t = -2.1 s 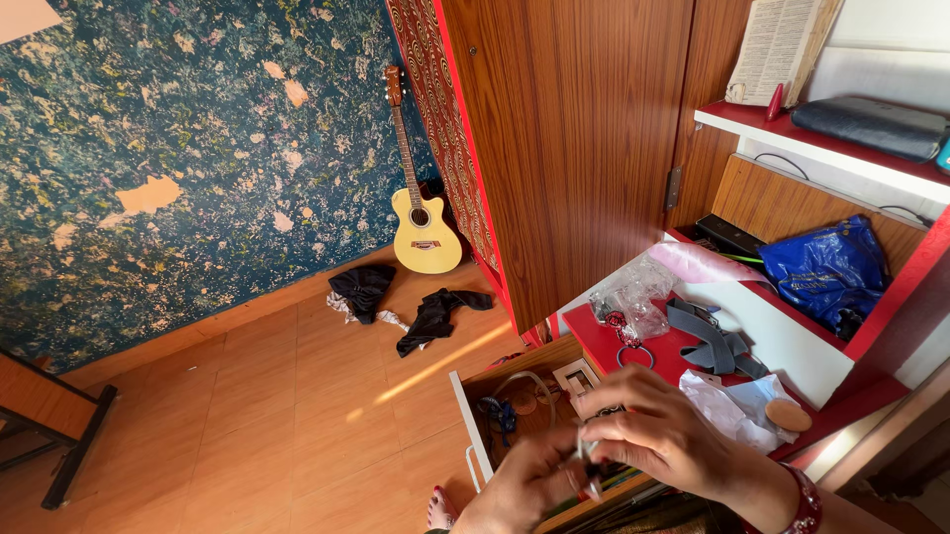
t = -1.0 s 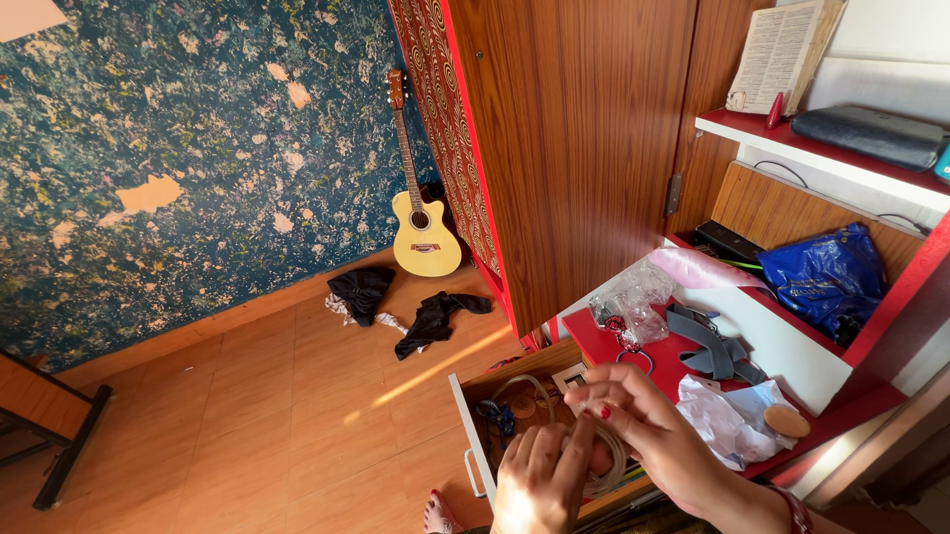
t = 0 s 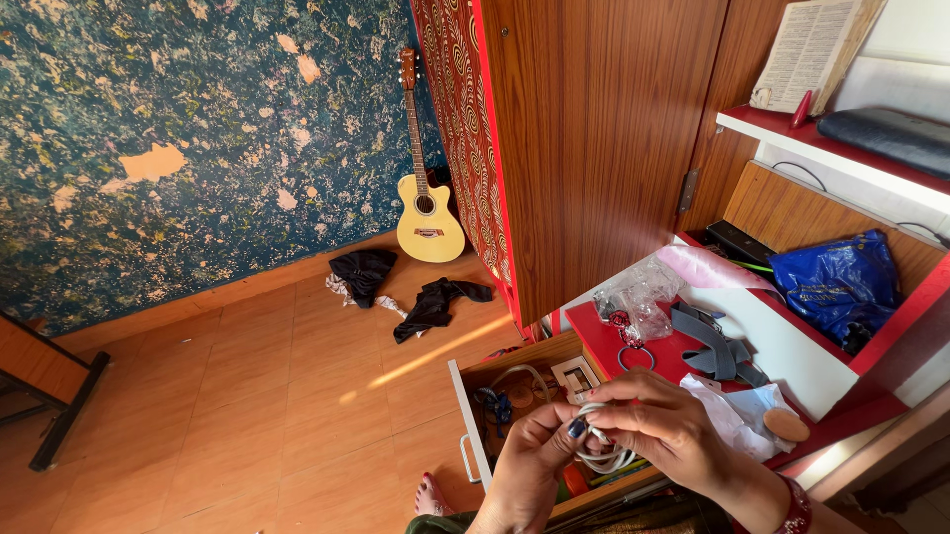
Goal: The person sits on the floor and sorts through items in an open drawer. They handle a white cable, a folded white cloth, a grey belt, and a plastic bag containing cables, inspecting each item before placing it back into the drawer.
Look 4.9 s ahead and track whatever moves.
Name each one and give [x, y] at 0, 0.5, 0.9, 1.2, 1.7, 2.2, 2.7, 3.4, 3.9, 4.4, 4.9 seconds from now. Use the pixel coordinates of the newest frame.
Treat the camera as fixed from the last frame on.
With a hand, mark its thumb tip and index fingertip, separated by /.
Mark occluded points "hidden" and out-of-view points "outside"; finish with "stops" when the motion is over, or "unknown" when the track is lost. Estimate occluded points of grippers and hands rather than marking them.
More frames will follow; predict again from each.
coiled white cable: [603, 441] [594, 442] [602, 441] [610, 445] [614, 432] [617, 427] [621, 402] [585, 418] [549, 414] [529, 426] [555, 461]
left hand: [577, 423]/[589, 421] [572, 422]/[574, 412] [589, 419]/[599, 430] [591, 425]/[604, 430] [605, 449]/[584, 404] [590, 434]/[565, 398] [556, 422]/[532, 384] [567, 430]/[564, 406] [533, 413]/[531, 401] [517, 422]/[514, 416] [550, 451]/[549, 446]
right hand: [602, 435]/[593, 413] [611, 439]/[604, 412] [619, 437]/[604, 417] [610, 447]/[598, 423] [631, 416]/[635, 403] [640, 404]/[641, 397] [649, 386]/[647, 375] [615, 404]/[609, 398] [612, 391]/[609, 378] [629, 418]/[627, 394] [628, 420]/[627, 396]

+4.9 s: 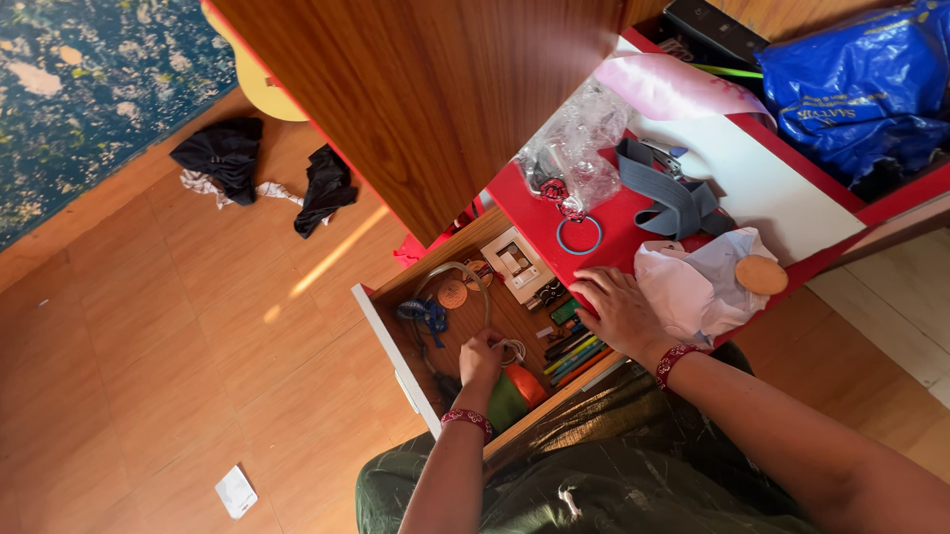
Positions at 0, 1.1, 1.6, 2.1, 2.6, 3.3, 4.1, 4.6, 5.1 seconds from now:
round tan disc: [762, 274] [762, 274] [762, 274] [743, 263] [738, 232] [468, 373] [505, 280] [502, 276] hidden
crumpled white paper envelope: [702, 285] [702, 285] [702, 285] [702, 285] [702, 285] [702, 285] [702, 285] [702, 285] [689, 310]
left hand: [501, 343]/[499, 337] [480, 361]/[481, 339] [488, 353]/[485, 333] [517, 362]/[517, 348] [471, 356]/[469, 339] [462, 382]/[463, 366] [491, 287]/[490, 282] [491, 300]/[481, 285] [518, 298]/[509, 279]
right hand: [579, 312]/[574, 285] [581, 310]/[572, 279] [646, 319]/[643, 309] [754, 279]/[753, 270] [770, 244]/[777, 232] [539, 298]/[542, 291] [609, 309]/[605, 301] [725, 278]/[725, 267] [706, 314]/[710, 299]

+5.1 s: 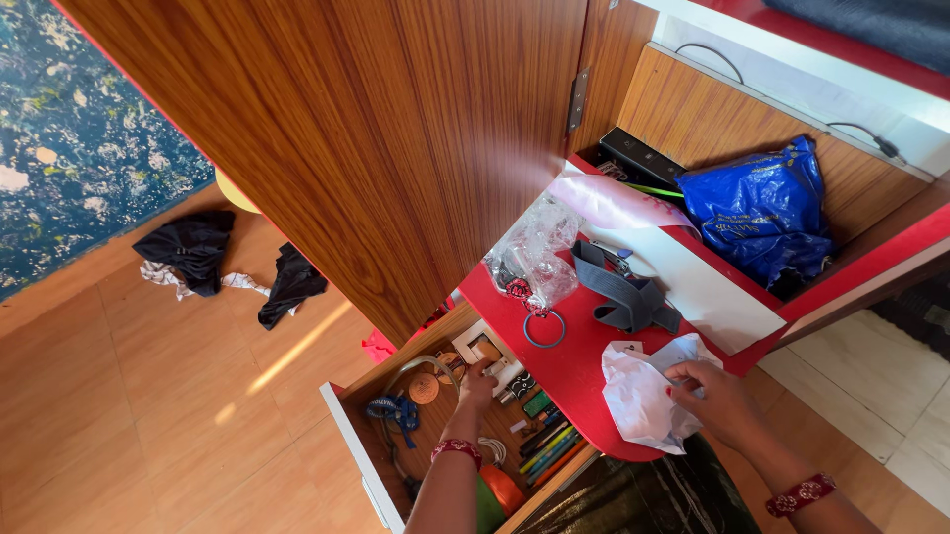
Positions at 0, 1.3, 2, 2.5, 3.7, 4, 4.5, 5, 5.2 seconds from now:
crumpled white paper envelope: [655, 390] [594, 518] [552, 520] outside [637, 474] [623, 466] [546, 490] [571, 493] outside
left hand: [492, 377]/[482, 357] [501, 447]/[506, 438] [414, 445]/[415, 434] outside [503, 525]/[532, 474] [509, 493]/[520, 459] [444, 485]/[420, 421] [447, 475]/[457, 462] [442, 500]/[456, 474]
right hand: [672, 392]/[674, 377] [642, 437]/[645, 407] [639, 431]/[663, 369] [580, 394]/[585, 375] [663, 341]/[639, 318] [664, 325]/[639, 322] [696, 337]/[671, 307] [619, 388]/[631, 389] [640, 423]/[614, 402]

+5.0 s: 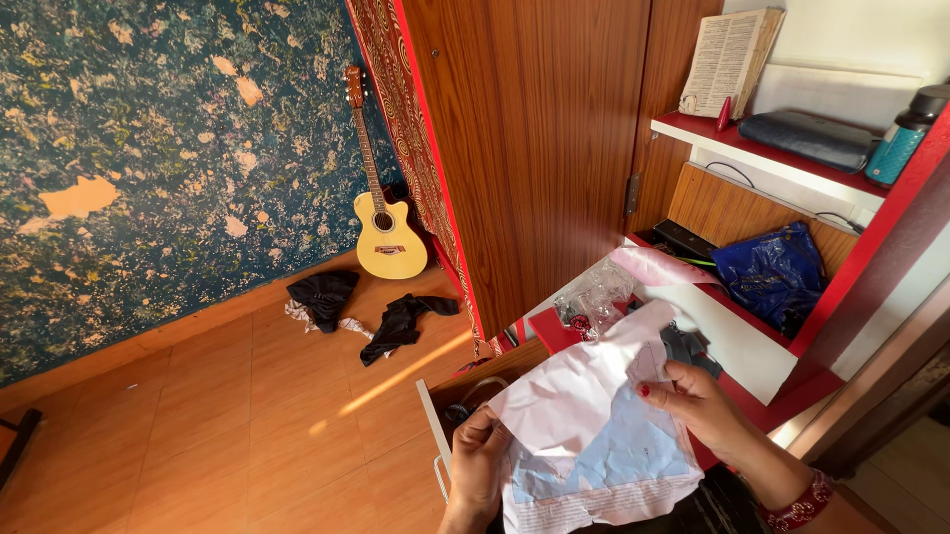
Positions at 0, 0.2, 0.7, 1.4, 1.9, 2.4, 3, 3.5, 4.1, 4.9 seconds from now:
crumpled white paper envelope: [597, 423] [593, 442] [569, 476] [588, 402] [591, 412] [582, 407] [573, 408] [541, 443] [547, 373] [544, 393]
left hand: [510, 420]/[518, 411] [506, 428]/[518, 408] [498, 430]/[496, 439] [551, 415]/[553, 408] [547, 413]/[545, 418] [530, 415]/[531, 413] [505, 412]/[502, 407] [485, 399]/[493, 388] [492, 387]/[491, 384] [486, 394]/[489, 394]
right hand: [644, 391]/[655, 397] [655, 404]/[637, 388] [680, 375]/[649, 401] [617, 392]/[609, 392] [615, 409]/[607, 386] [624, 405]/[616, 388] [642, 422]/[635, 384] [636, 469]/[652, 466] [577, 448]/[572, 383] [594, 418]/[581, 385]

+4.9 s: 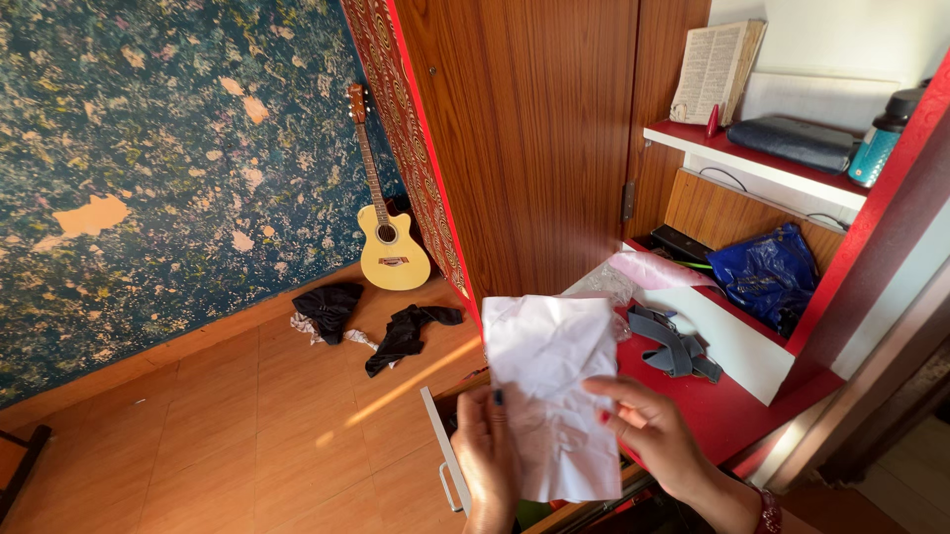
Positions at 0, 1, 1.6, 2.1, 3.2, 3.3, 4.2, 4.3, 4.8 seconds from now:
crumpled white paper envelope: [552, 396] [607, 395] [600, 456] [598, 460] [576, 447] [573, 442] [569, 457] [577, 462] [601, 472]
left hand: [495, 396]/[497, 396] [562, 433]/[542, 399] [536, 433]/[546, 427] [524, 417]/[532, 439] [533, 424]/[525, 412] [530, 423]/[519, 406] [532, 419]/[520, 400] [549, 434]/[543, 407] [551, 444]/[545, 435]
right hand: [603, 421]/[589, 388] [642, 381]/[624, 382] [638, 420]/[618, 419] [637, 414]/[619, 390] [620, 423]/[612, 407] [613, 423]/[605, 392] [612, 423]/[608, 396] [609, 426]/[603, 409] [632, 422]/[640, 407]

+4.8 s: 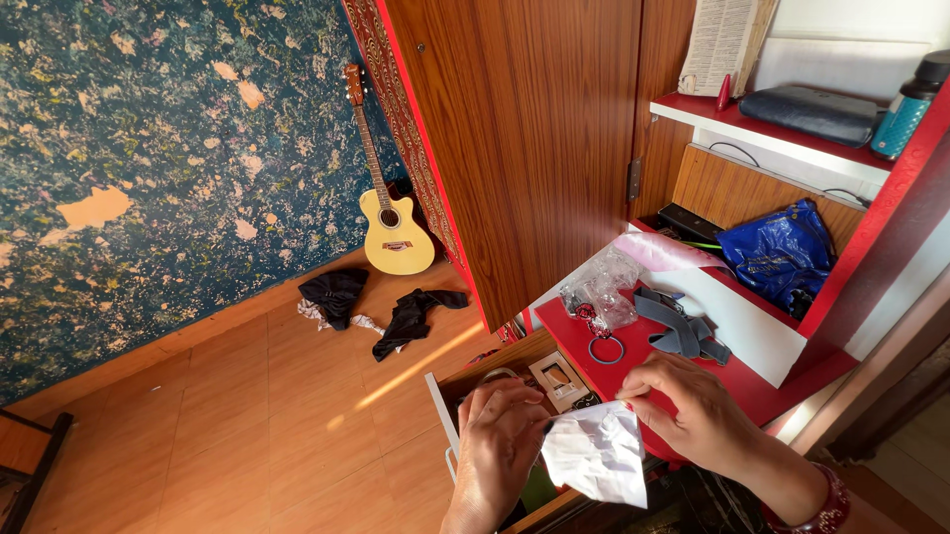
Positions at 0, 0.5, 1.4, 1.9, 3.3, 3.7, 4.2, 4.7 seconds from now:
crumpled white paper envelope: [597, 451] [605, 438] [582, 438] [594, 447] [579, 424] [581, 406] [598, 422] [599, 427]
left hand: [546, 425]/[540, 416] [479, 407]/[482, 403] [546, 415]/[541, 407] [578, 418]/[577, 414] [522, 405]/[504, 359] [546, 413]/[550, 398] [553, 418]/[536, 398] [552, 436]/[549, 417]
right hand: [628, 401]/[636, 386] [660, 387]/[665, 374] [644, 396]/[654, 386] [594, 423]/[599, 407] [601, 400]/[597, 410] [609, 399]/[598, 403] [610, 428]/[597, 403] [615, 429]/[610, 414]

